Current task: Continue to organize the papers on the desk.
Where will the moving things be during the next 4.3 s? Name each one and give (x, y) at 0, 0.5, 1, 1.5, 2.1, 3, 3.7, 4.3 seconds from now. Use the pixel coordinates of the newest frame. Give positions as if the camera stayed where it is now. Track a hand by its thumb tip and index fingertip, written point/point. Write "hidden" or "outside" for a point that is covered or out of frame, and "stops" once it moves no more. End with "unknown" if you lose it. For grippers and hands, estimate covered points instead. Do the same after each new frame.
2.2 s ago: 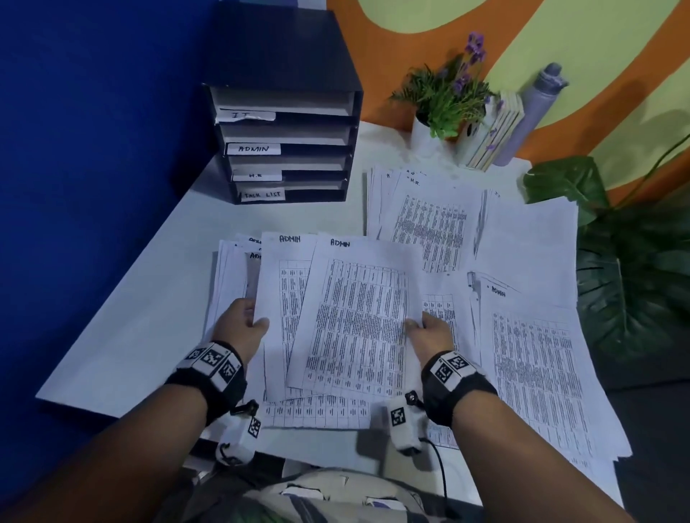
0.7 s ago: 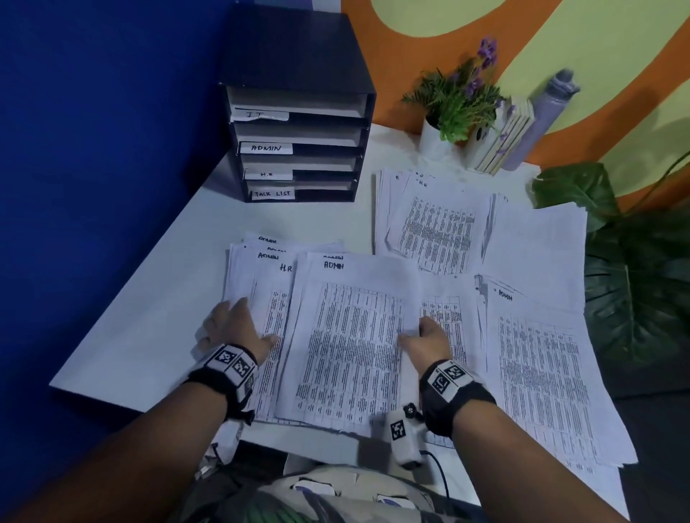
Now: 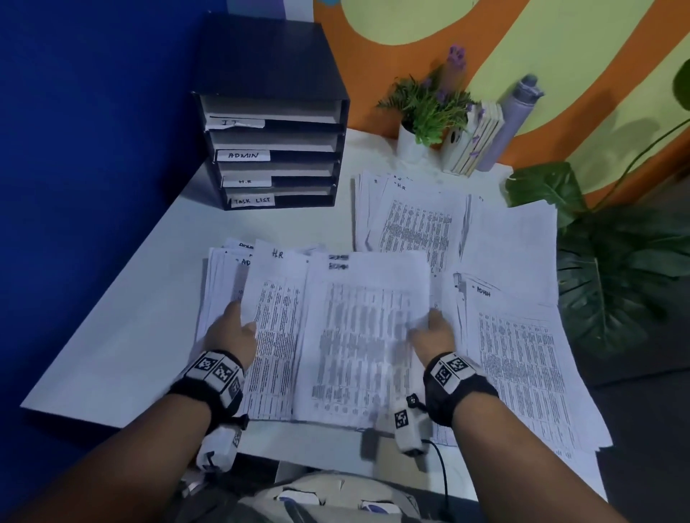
bunch of printed sheets marked ADMIN: (361, 340) (519, 338) (522, 361) stops
printed sheet marked H.R: (278, 332) (305, 319) (330, 319) (323, 349) (316, 356) (413, 229) (411, 224) (411, 224)
bunch of printed sheets marked ADMIN: hidden hidden (255, 306) (255, 306) (256, 312) (294, 335) (297, 329) (322, 348)
left hand: (249, 320)/(241, 312) (258, 311)/(252, 304) (282, 310)/(280, 298) (262, 350)/(257, 318) (256, 362)/(226, 329) (247, 326)/(231, 339) (257, 322)/(240, 309) (260, 343)/(222, 313)
right hand: (415, 334)/(429, 310) (552, 344)/(553, 338) (417, 298)/(421, 293) (371, 336)/(387, 329) (357, 362)/(379, 322) (451, 249)/(446, 243) (347, 304)/(356, 305) (385, 325)/(397, 308)

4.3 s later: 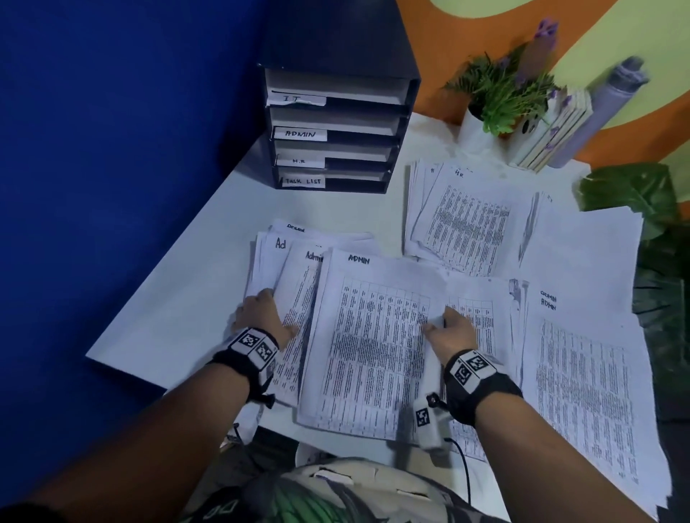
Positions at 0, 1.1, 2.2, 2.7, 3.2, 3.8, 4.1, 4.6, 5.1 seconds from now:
bunch of printed sheets marked ADMIN: (367, 345) (368, 343) (364, 345) (364, 346) (361, 341) (362, 326) (419, 315) (576, 366) (591, 386)
left hand: (300, 327)/(266, 292) (297, 303)/(298, 307) (290, 324)/(256, 288) (284, 305)/(277, 300) (292, 306)/(284, 297) (314, 284)/(312, 269) (334, 277)/(321, 252) (328, 312)/(306, 275) (321, 333)/(257, 285)
right hand: (429, 325)/(442, 309) (419, 325)/(424, 318) (422, 321)/(419, 314) (411, 316)/(420, 316) (412, 316)/(413, 301) (415, 293)/(431, 271) (486, 293)/(500, 265) (660, 367)/(654, 340) (476, 318)/(466, 304)

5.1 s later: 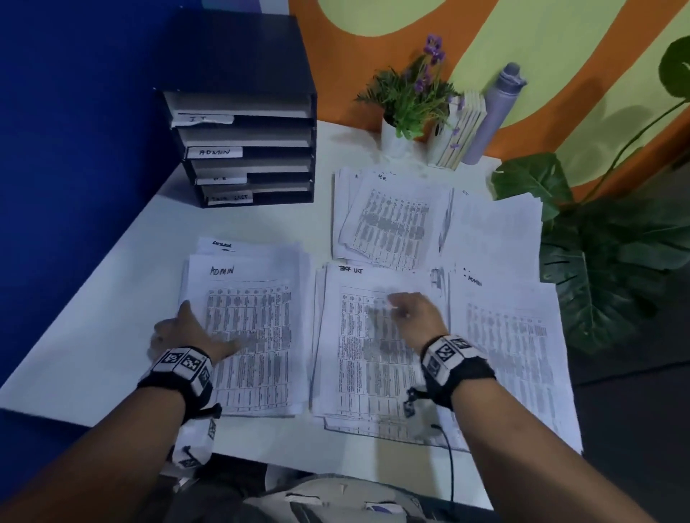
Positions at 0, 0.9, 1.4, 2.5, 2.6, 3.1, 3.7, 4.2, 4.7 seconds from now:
printed sheet marked ADMIN: (246, 336) (275, 339) (303, 324) (501, 339) (500, 351) (504, 345) stops
bunch of printed sheets marked H.R: hidden hidden (232, 322) (308, 319) (317, 319) (338, 318) (324, 317) (381, 228) (394, 215)
left hand: (251, 344)/(182, 305) (224, 328)/(212, 307) (215, 330)/(209, 320) (249, 311)/(242, 300) (259, 308)/(249, 299) (275, 311)/(264, 297) (271, 312)/(266, 298) (246, 308)/(219, 275) (244, 342)/(180, 300)
right hand: (395, 308)/(388, 296) (309, 321)/(333, 305) (354, 319)/(352, 313) (531, 347)/(553, 331) (513, 329)/(535, 300) (390, 303)/(395, 291) (378, 297)/(378, 298) (413, 261)/(421, 244) (384, 261)/(383, 232)

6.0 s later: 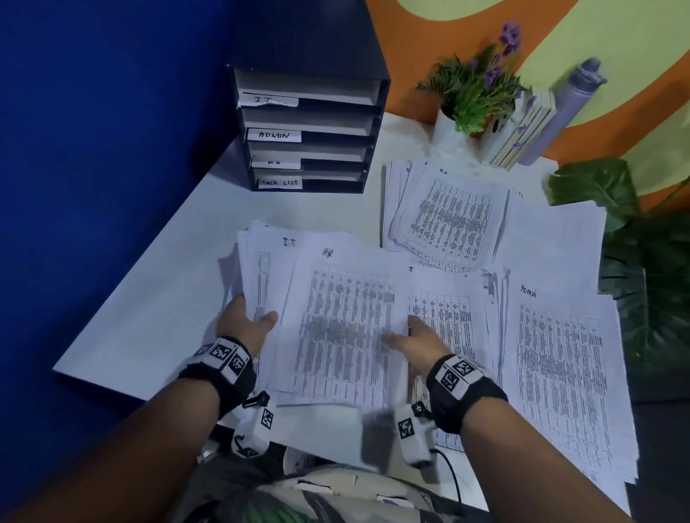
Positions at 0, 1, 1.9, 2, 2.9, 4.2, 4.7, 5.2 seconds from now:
printed sheet marked HR: (343, 327) (449, 209) stops
bunch of printed sheets marked I.T.: (275, 291) (322, 309) (362, 326) (360, 327) (365, 289) (552, 241) stops
printed sheet marked IT: hidden hidden hidden hidden (268, 290) (268, 290) (348, 337) (346, 346)
bunch of printed sheets marked TASK LIST: hidden hidden hidden hidden hidden (308, 245) (308, 245) (289, 287)
left hand: (272, 310)/(258, 300) (273, 300)/(259, 289) (294, 308)/(277, 293) (296, 308)/(279, 292) (321, 277)/(319, 264) (310, 325)/(272, 295) (290, 325)/(271, 292) (278, 324)/(257, 299)
right hand: (382, 336)/(393, 326) (420, 256)/(429, 241) (423, 321)/(434, 320) (414, 319)/(428, 320) (419, 283)/(435, 261) (388, 305)/(384, 302) (392, 323)/(392, 325) (389, 338)/(390, 327)

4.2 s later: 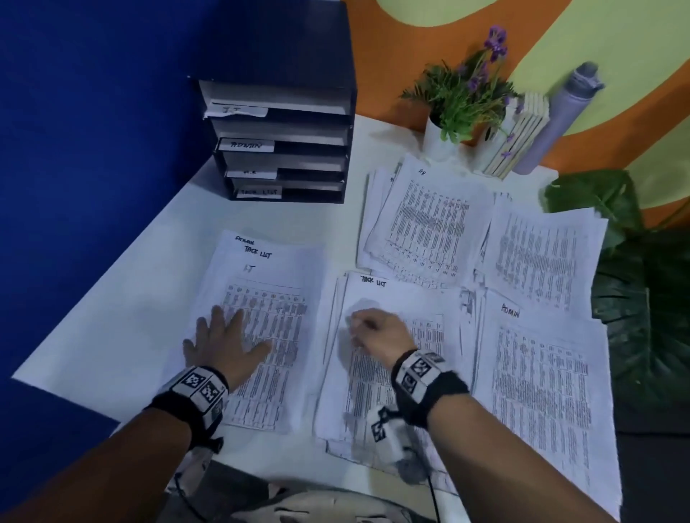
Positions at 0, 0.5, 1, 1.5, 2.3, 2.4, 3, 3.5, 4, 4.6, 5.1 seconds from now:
printed sheet marked IT: (262, 340) (311, 354) (311, 363) (301, 363) (505, 238) (522, 247) (531, 247) stops
bunch of printed sheets marked TASK LIST: (275, 257) (275, 257) (256, 299) (256, 283) (315, 272) (324, 284) (368, 299) (371, 317) (384, 330) (412, 347) (412, 347)
printed sheet marked TASK LIST: hidden hidden hidden hidden hidden hidden (259, 324) (259, 324) (259, 324) (259, 324) (306, 367)
left hand: (271, 340)/(238, 308) (251, 339)/(236, 304) (239, 339)/(223, 311) (235, 322)/(224, 299) (282, 281)/(266, 269) (294, 292)/(278, 277) (337, 304)/(315, 296) (317, 303)/(306, 301) (311, 301)/(307, 299) (248, 359)/(214, 306) (237, 354)/(227, 319)
right hand: (351, 323)/(347, 319) (356, 342)/(356, 344) (353, 357)/(354, 345) (336, 365)/(354, 319) (552, 299)/(545, 272) (574, 296)/(566, 278) (420, 303)/(430, 295) (435, 321)/(432, 322) (438, 331)/(448, 303) (337, 344)/(342, 333) (369, 341)/(370, 331)

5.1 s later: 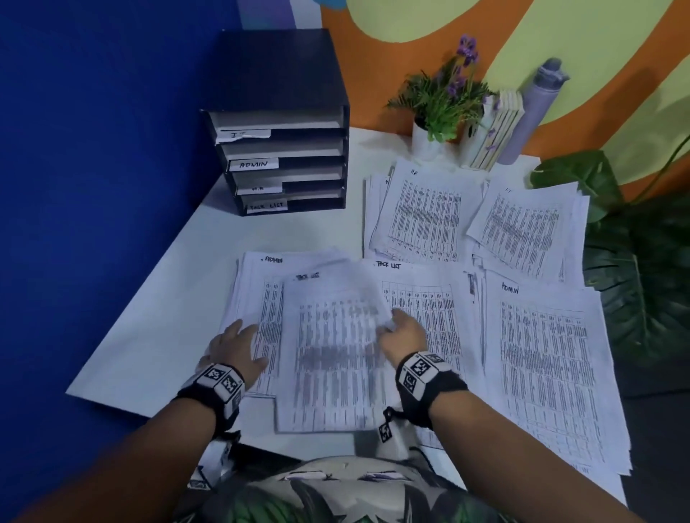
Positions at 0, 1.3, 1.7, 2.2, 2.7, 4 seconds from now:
printed sheet marked TASK LIST: (332, 350) (413, 317) stops
stack of printed sheets marked ADMIN: (267, 313) (293, 324) (294, 309) (286, 326) (304, 311) (333, 340)
left hand: (265, 353)/(252, 323) (242, 342)/(230, 325) (244, 323)/(241, 325) (224, 334)/(218, 322) (248, 319)/(240, 319) (267, 334)/(261, 335)
right hand: (384, 327)/(384, 319) (329, 321)/(335, 315) (343, 315)/(349, 308) (351, 326)/(345, 331) (372, 274)/(368, 300) (381, 330)/(388, 332)

